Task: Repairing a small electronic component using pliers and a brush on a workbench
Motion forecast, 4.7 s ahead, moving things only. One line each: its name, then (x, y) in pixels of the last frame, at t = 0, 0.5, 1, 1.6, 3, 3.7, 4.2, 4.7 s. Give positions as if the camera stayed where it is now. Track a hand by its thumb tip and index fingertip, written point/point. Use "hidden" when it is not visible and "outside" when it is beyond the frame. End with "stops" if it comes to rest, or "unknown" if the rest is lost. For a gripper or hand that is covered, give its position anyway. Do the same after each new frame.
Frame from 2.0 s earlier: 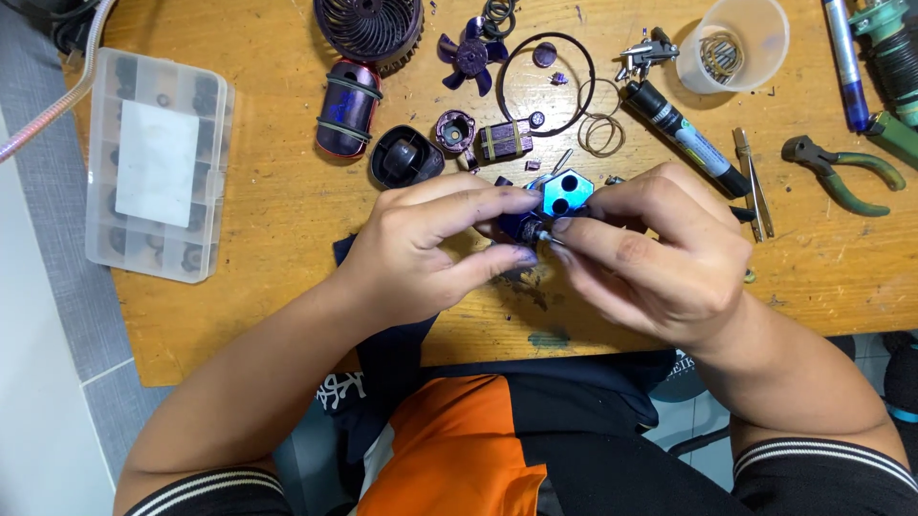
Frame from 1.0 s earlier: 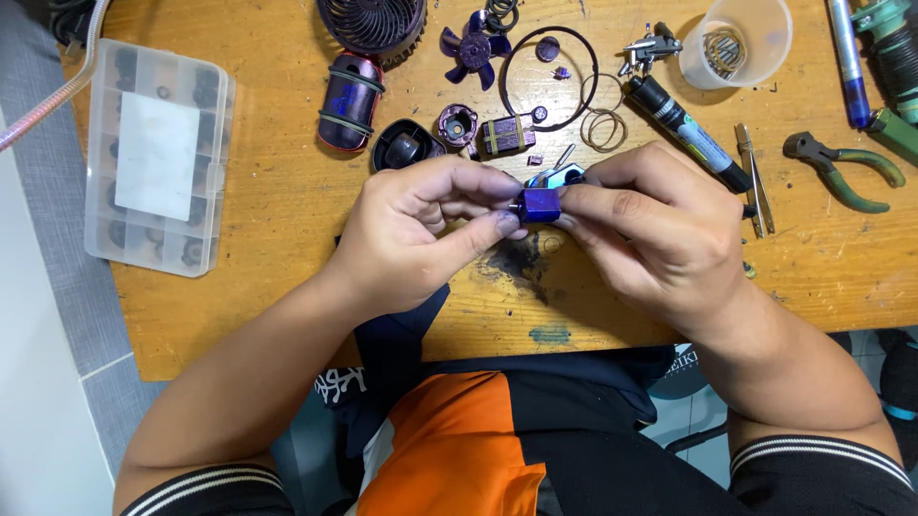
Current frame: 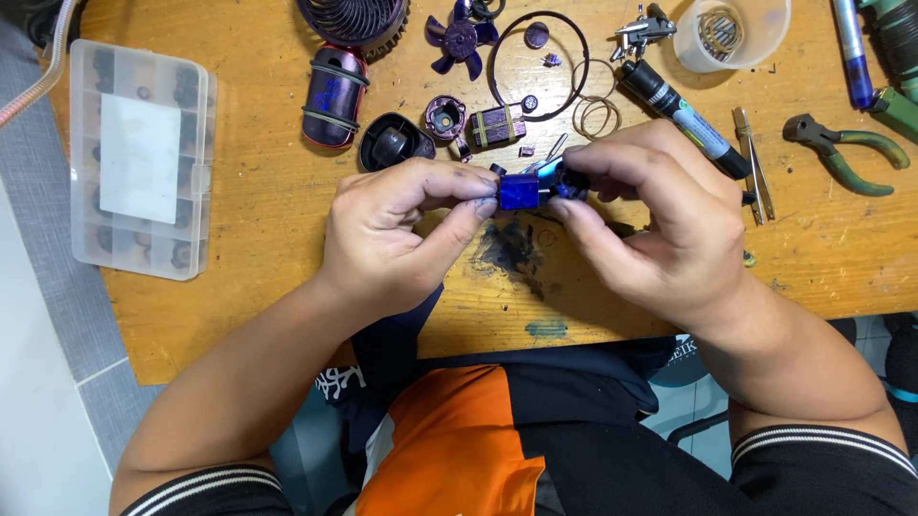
purple metal motor housing: (518, 192) (528, 203) (530, 210) (527, 225) (522, 216) (528, 211) (524, 226) (526, 219)
small black motor end cap: (569, 182) (560, 203) (558, 213) (550, 235) (542, 229) (549, 222) stops
left hand: (485, 201)/(487, 192) (498, 215)/(495, 208) (498, 217)/(498, 211) (503, 230)/(510, 216) (498, 220)/(514, 210) (498, 231)/(517, 205) (500, 222)/(507, 214) (497, 215)/(504, 207)
right hand: (557, 197)/(573, 157) (546, 221)/(555, 176) (540, 227)/(556, 187) (519, 258)/(548, 207) (529, 244)/(546, 200) (535, 234)/(557, 194) (538, 254)/(553, 206) (536, 245)/(554, 201)

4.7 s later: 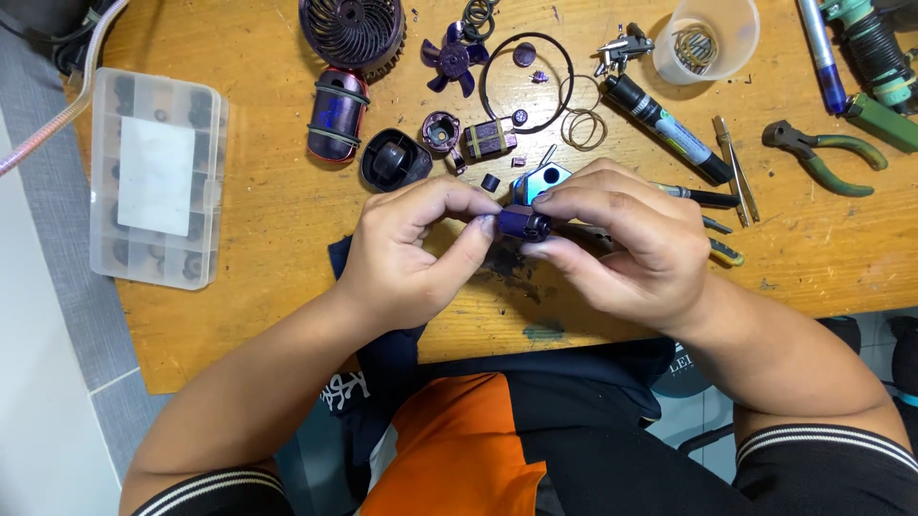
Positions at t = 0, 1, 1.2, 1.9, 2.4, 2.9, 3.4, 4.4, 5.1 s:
purple metal motor housing: (515, 222) (517, 222) (517, 223) (517, 222) (515, 223) (518, 223) (514, 216) (513, 251) (489, 225)
small black motor end cap: (538, 228) (540, 228) (538, 229) (540, 227) (538, 229) (539, 229) (536, 217) (535, 252) (528, 248)
left hand: (488, 219)/(495, 212) (493, 220)/(499, 213) (496, 222)/(500, 216) (495, 221)/(499, 214) (497, 224)/(499, 215) (494, 225)/(498, 218) (481, 217)/(486, 213) (484, 254)/(478, 250) (462, 225)/(450, 225)
right hand: (525, 247)/(540, 205) (526, 248)/(541, 206) (524, 249)/(542, 204) (528, 246)/(543, 204) (527, 247)/(539, 205) (529, 249)/(541, 206) (519, 239)/(540, 202) (516, 273)/(532, 240) (529, 263)/(545, 234)

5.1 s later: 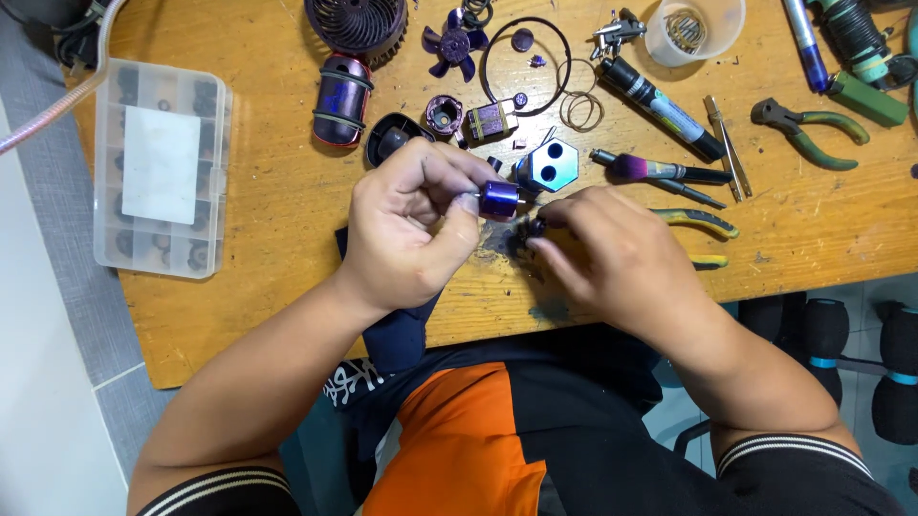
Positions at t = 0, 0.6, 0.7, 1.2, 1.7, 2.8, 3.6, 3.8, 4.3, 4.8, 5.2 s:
purple metal motor housing: (499, 199) (520, 216) (522, 220) (518, 213) (525, 212) hidden hidden hidden hidden hidden hidden
small motor rotor with metal shaft: hidden hidden hidden hidden hidden (539, 239) (527, 232) (531, 231) (531, 233) (526, 225) (524, 228)
left hand: (473, 200)/(462, 200) (498, 215)/(496, 216) (498, 218)/(497, 219) (487, 205)/(493, 207) (496, 210)/(504, 206) (541, 246)/(552, 218) (517, 233)/(537, 211) (518, 240)/(539, 211) (523, 242)/(544, 211) (522, 234)/(531, 210) (524, 231)/(536, 207)
right hand: (535, 243)/(550, 213) (529, 247)/(549, 208) (526, 247)/(554, 202) (543, 221)/(548, 217) (544, 215)/(546, 217) (554, 239)/(552, 236) (556, 241)/(567, 212) (533, 244)/(557, 194) (534, 235)/(559, 234) (534, 236)/(558, 219) (539, 244)/(575, 222)

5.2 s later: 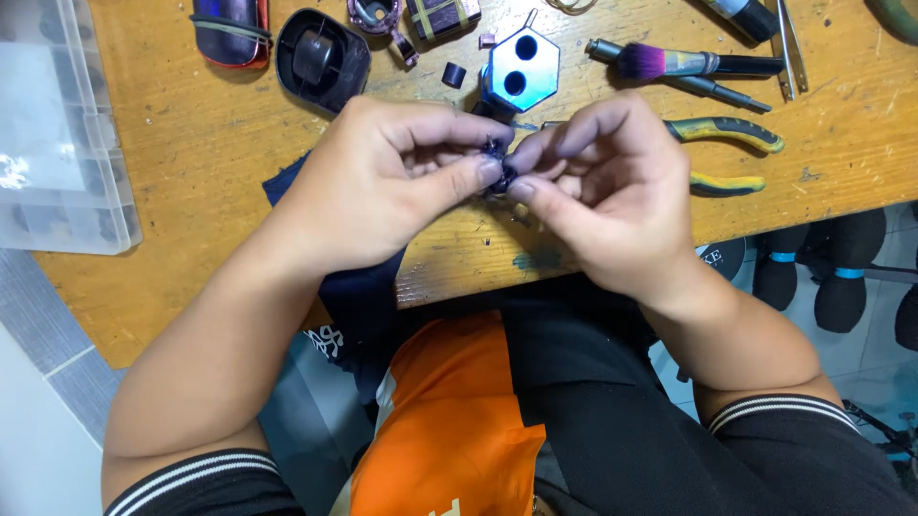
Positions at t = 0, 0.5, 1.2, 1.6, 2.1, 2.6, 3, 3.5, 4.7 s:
small motor rotor with metal shaft: (496, 166) (494, 165) (510, 175) (513, 172) (516, 168) (519, 163) (519, 164) (521, 164) (508, 158)
yellow-handled long-nose pliers: (696, 152) (696, 152) (625, 145) (626, 168) (512, 184) (553, 193) (568, 180) (544, 182) (631, 150)
left hand: (496, 171)/(512, 135) (488, 168)/(505, 130) (510, 188)/(514, 162) (514, 187)/(514, 158) (513, 175)/(494, 168) (517, 172)/(511, 142) (523, 170)/(510, 153) (517, 168)/(517, 143) (511, 171)/(505, 142)
right hand: (519, 185)/(564, 153) (520, 171)/(557, 137) (599, 181)/(653, 125) (632, 201)/(682, 137) (530, 213)/(569, 156) (567, 238)/(623, 168) (577, 233)/(628, 163) (561, 237)/(608, 165) (644, 185)/(680, 122)

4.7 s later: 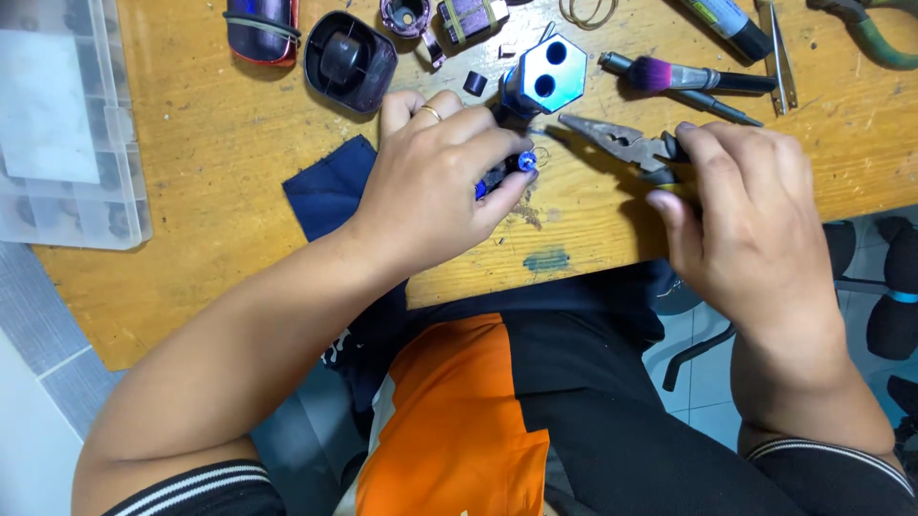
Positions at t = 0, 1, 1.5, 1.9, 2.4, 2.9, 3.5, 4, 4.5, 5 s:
purple metal motor housing: (482, 189) hidden hidden hidden (476, 195) (495, 114) (535, 110) (535, 110) (531, 120) (515, 97)
small motor rotor with metal shaft: (526, 161) (530, 155) (520, 140) (525, 170) (541, 67) (536, 100) hidden hidden hidden hidden
left hand: (529, 173)/(524, 145) (533, 186)/(555, 129) (527, 166)/(544, 105) (525, 190)/(549, 135) (488, 212)/(475, 173) (488, 143)/(502, 75) (497, 150)/(511, 70) (493, 140)/(491, 106) (486, 133)/(486, 112) (469, 115)/(471, 98)
right hand: (654, 189)/(690, 130) (550, 181)/(572, 141) (524, 181)/(529, 162) (570, 177)/(558, 165) (611, 31)/(600, 43) (578, 101)/(586, 98) (564, 100)/(573, 90) (554, 100)/(567, 97) (519, 136)/(536, 76) (736, 268)/(758, 240)

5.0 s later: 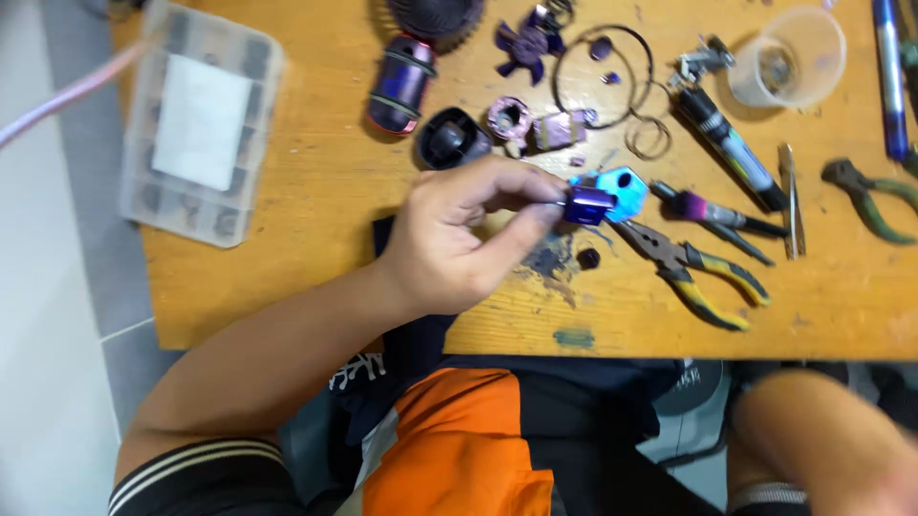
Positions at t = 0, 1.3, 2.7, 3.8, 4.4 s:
purple metal motor housing: (587, 205) (588, 228) (568, 213) (576, 218) (578, 218)
small black motor end cap: (588, 259) hidden (593, 217) (593, 229) (596, 226)
left hand: (551, 211)/(555, 200) (549, 221)/(561, 218) (533, 220)/(531, 205) (542, 220)/(551, 208) (549, 223)/(550, 211)
right hand: (733, 378)/(755, 356) (582, 268)/(595, 240) (581, 242)/(599, 191) (570, 247)/(600, 197) (577, 243)/(602, 197)

